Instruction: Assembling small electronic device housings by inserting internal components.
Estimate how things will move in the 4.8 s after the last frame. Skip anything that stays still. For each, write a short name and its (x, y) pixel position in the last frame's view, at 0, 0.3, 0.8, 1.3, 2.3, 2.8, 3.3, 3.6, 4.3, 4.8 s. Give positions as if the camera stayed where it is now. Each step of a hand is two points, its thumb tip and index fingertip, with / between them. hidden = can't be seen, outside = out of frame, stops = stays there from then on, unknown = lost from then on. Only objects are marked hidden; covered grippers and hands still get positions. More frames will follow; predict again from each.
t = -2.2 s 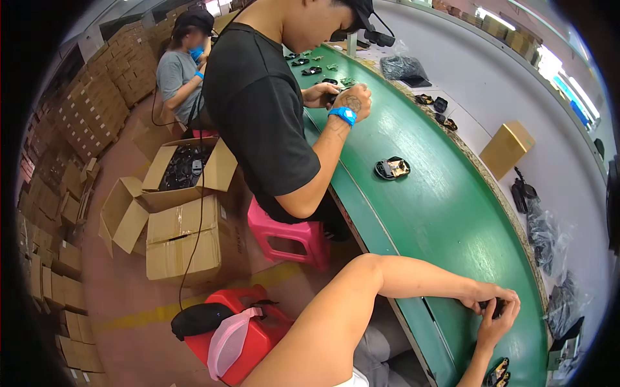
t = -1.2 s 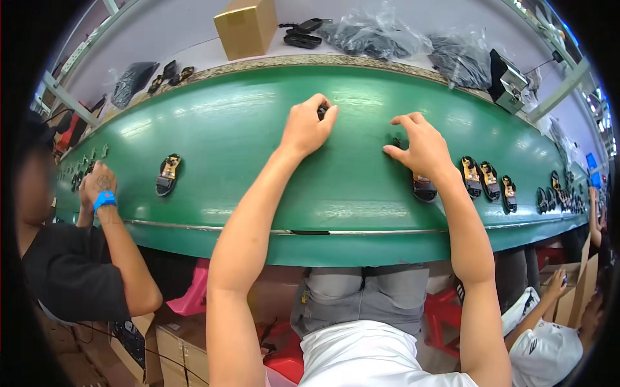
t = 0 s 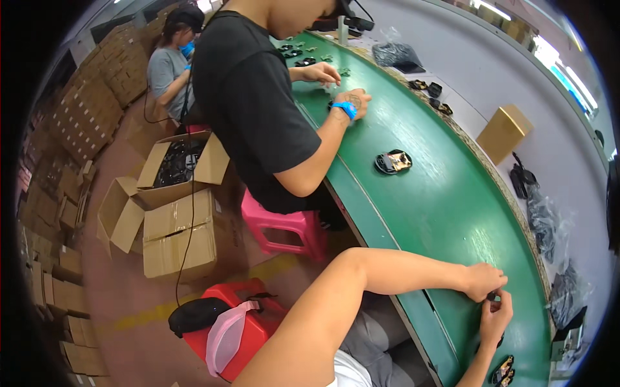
bunch of small black scroll wheels: (493, 296) (499, 296) (496, 300) (493, 303) (486, 306) (486, 308) (488, 302) (489, 302) (489, 306) (487, 309)

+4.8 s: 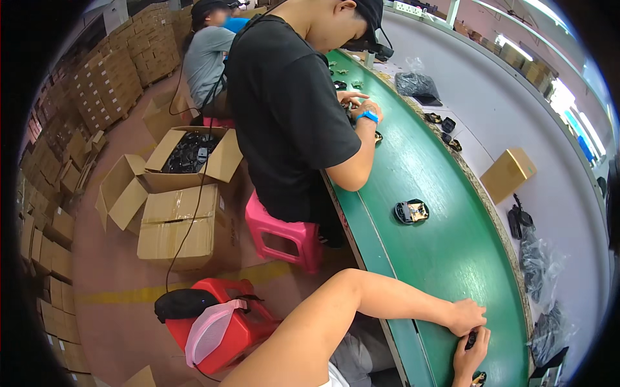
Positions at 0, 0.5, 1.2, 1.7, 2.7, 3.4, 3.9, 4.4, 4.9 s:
bunch of small black scroll wheels: (471, 338) (474, 337) (476, 340) (480, 345) (481, 354) (485, 358) (498, 363) (475, 371) (454, 357)
left hand: (468, 332)/(473, 325) (469, 329)/(471, 323) (461, 340)/(461, 333) (466, 346)/(471, 341) (468, 351)/(483, 347) (457, 352)/(461, 344) (475, 349)/(470, 344) outside/(440, 386) (447, 364)/(455, 364)
right hand: (468, 336)/(476, 328) (474, 333)/(476, 333) (478, 336)/(479, 337) (497, 333)/(487, 334) (496, 335)/(490, 334) (500, 345)/(494, 343) (516, 353)/(510, 350) (495, 354)/(481, 363) (458, 337)/(457, 342)

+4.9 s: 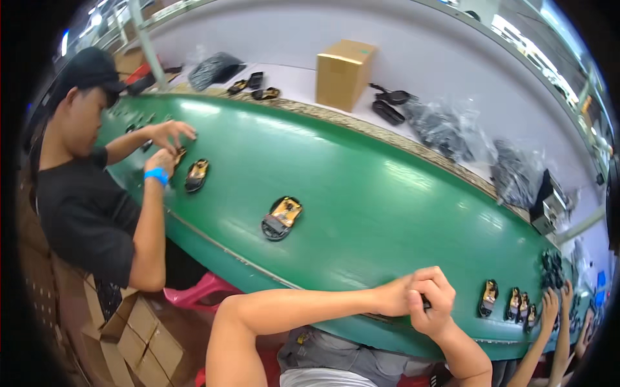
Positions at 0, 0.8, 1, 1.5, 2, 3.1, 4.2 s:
bunch of small black scroll wheels: (424, 301) (436, 275) (432, 271) (424, 262) (416, 254) (444, 260) (439, 267)
left hand: (426, 306)/(435, 299) (412, 272)/(412, 269) (396, 269)/(389, 261) (391, 265)/(381, 266) (410, 269)/(406, 261) (432, 267)/(421, 259) (428, 274)/(422, 262)
right hand: (408, 288)/(412, 291) (430, 266)/(428, 261) (393, 269)/(396, 259) (404, 253)/(409, 247) (418, 250)/(418, 244) (437, 254)/(435, 252) (437, 259)/(435, 260)

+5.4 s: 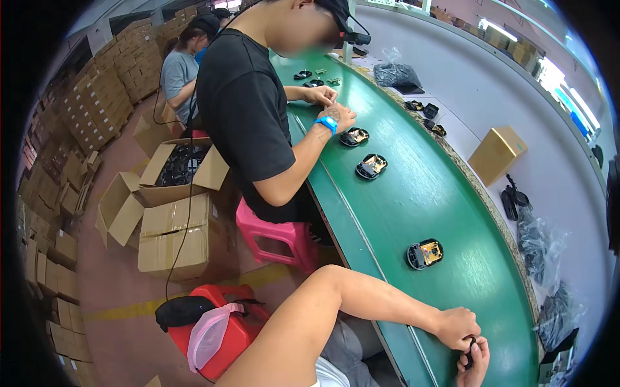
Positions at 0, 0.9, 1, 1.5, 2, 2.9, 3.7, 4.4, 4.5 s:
left hand: (464, 345)/(462, 338) (472, 343)/(466, 347) (474, 341)/(466, 349) (482, 344)/(464, 367) (485, 333)/(469, 358) (497, 333)/(483, 351) (480, 353)/(477, 357) (481, 348)/(467, 353) (479, 353)/(465, 357)
right hand: (475, 343)/(475, 341) (477, 344)/(478, 343) (477, 346)/(479, 345) (466, 349)/(475, 346) (467, 346)/(475, 341) (487, 344)/(490, 340) (500, 346)/(501, 343) (484, 345)/(483, 343) (483, 346)/(484, 342)

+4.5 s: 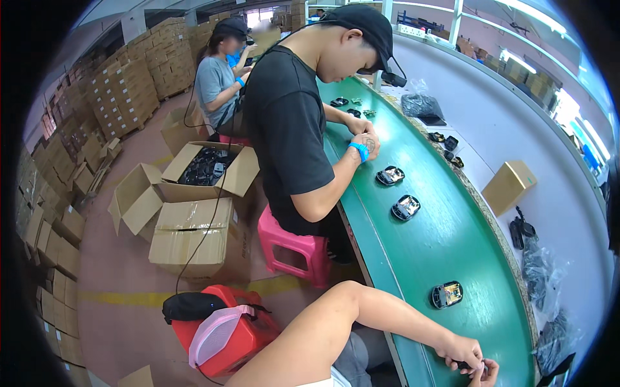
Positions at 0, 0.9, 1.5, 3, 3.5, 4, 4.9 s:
bunch of small black scroll wheels: (465, 366) (468, 259) (460, 211) (465, 219) (465, 227) stops
black mouse base with circuit board: (447, 295) (447, 295) (447, 295) (447, 295) (447, 295) (469, 324) (473, 349)
left hand: (480, 369)/(466, 373) (455, 215)/(456, 214) (460, 217)/(458, 206) (469, 233)/(471, 225) (470, 298)/(475, 287) (456, 345)/(470, 335) (465, 346)/(475, 340)
right hand: (483, 364)/(484, 361) (473, 363)/(476, 360) (470, 366)/(475, 364) (481, 364)/(483, 361) (477, 362)/(473, 362) (467, 366)/(472, 361) (478, 360)/(485, 353)

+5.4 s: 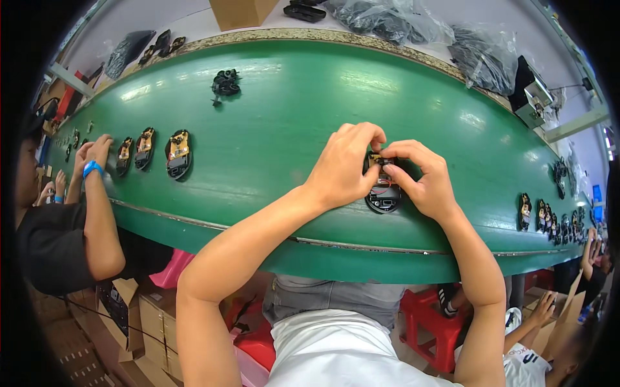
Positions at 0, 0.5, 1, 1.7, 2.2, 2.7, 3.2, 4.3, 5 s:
black mouse base with circuit board: (383, 182) (382, 185) (386, 187) (402, 187) (411, 176) (446, 162) (464, 179) stops
black mouse base with circuit board: (178, 155) (178, 155) (178, 155) (178, 155) (178, 155) (199, 150) (322, 180) (352, 192) (357, 205)
small black scroll wheel: (217, 102) (217, 102) (217, 102) (217, 102) (217, 102) (217, 102) (217, 102) (379, 159) (358, 178)
left hand: (377, 163)/(380, 143) (384, 164)/(385, 150) (384, 168)/(383, 154) (386, 166)/(386, 158) (310, 97)/(310, 88) (206, 168)/(189, 149) (314, 174)/(310, 162) (346, 177)/(347, 163) (347, 184)/(346, 176)
right hand: (389, 170)/(388, 155) (397, 168)/(402, 158) (402, 174)/(400, 162) (399, 165)/(402, 161) (389, 189)/(390, 151) (439, 165)/(437, 153) (300, 98)/(294, 89) (380, 167)/(385, 149) (368, 193)/(371, 184)

